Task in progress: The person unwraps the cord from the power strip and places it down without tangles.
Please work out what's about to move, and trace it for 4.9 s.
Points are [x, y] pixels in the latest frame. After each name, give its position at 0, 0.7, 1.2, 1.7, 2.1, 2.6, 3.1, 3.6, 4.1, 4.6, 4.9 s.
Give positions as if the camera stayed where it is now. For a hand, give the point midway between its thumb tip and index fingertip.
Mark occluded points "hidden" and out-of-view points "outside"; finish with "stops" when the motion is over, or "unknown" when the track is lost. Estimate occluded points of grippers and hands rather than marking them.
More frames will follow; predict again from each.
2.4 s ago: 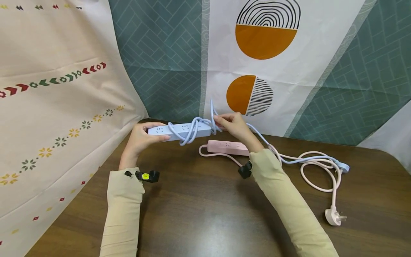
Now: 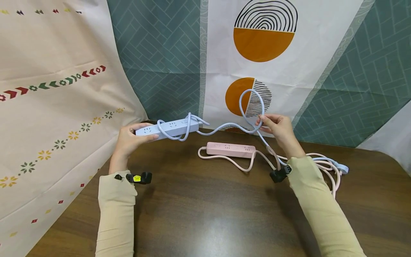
right hand: [258, 117] [280, 110] [295, 114] [309, 121] [321, 127] [326, 136] [319, 137] [309, 118] [262, 122] [230, 133] [220, 136]

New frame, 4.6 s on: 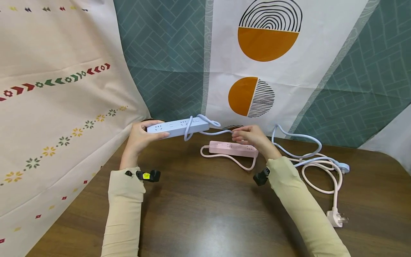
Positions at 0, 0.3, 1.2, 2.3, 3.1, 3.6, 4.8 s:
right hand: [233, 132] [223, 135] [216, 119] [228, 125] [252, 119] [286, 110] [359, 116]

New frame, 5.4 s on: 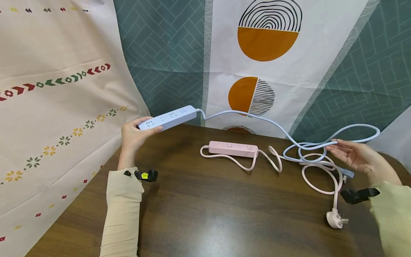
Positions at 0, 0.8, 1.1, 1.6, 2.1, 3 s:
light blue power strip with cord: [168, 119] [175, 124] [176, 126] [178, 131] [175, 140] hidden
left hand: [154, 124] [161, 127] [164, 129] [165, 133] [164, 141] unknown
right hand: [335, 141] [315, 144] [315, 138] [322, 131] [322, 133] unknown

